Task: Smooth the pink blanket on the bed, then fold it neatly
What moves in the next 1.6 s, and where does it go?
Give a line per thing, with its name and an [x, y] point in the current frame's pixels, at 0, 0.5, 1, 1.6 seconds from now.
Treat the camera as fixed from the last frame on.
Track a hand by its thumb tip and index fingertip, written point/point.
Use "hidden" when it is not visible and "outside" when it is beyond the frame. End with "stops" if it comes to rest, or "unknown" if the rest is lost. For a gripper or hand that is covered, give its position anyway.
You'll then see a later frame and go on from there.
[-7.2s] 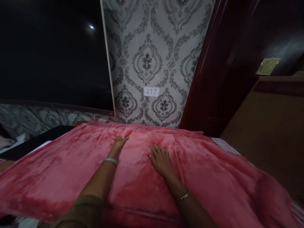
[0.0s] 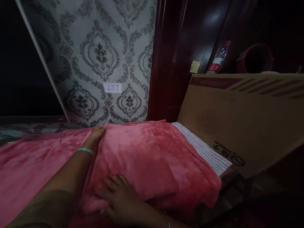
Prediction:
pink fleece blanket: [114, 171] [115, 175] [117, 180] [119, 177]
left hand: [108, 128]/[106, 129] [127, 140]/[126, 133] [114, 149]/[110, 142] [100, 146]/[98, 143]
right hand: [99, 212]/[94, 191] [131, 146]/[129, 139] [131, 153]/[130, 144] [133, 153]/[129, 147]

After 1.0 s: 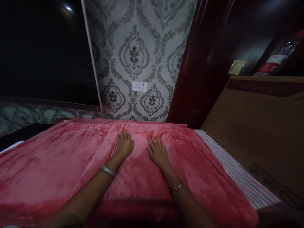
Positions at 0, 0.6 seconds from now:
left hand: [133, 141]/[131, 135] [123, 135]/[121, 133]

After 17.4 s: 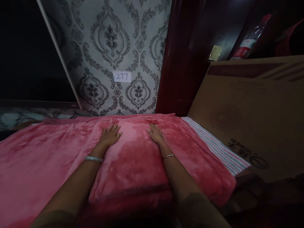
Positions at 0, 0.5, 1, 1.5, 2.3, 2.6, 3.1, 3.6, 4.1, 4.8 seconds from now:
left hand: [120, 132]/[119, 126] [133, 129]/[133, 127] [130, 129]/[129, 123] [129, 129]/[126, 123] [105, 127]/[108, 125] [109, 129]/[109, 130] [108, 129]/[107, 131] [107, 128]/[106, 131] [105, 129]/[104, 131] [101, 131]/[102, 132]
right hand: [148, 130]/[149, 125] [139, 125]/[137, 120] [139, 127]/[140, 122] [141, 128]/[141, 122] [135, 132]/[135, 125] stops

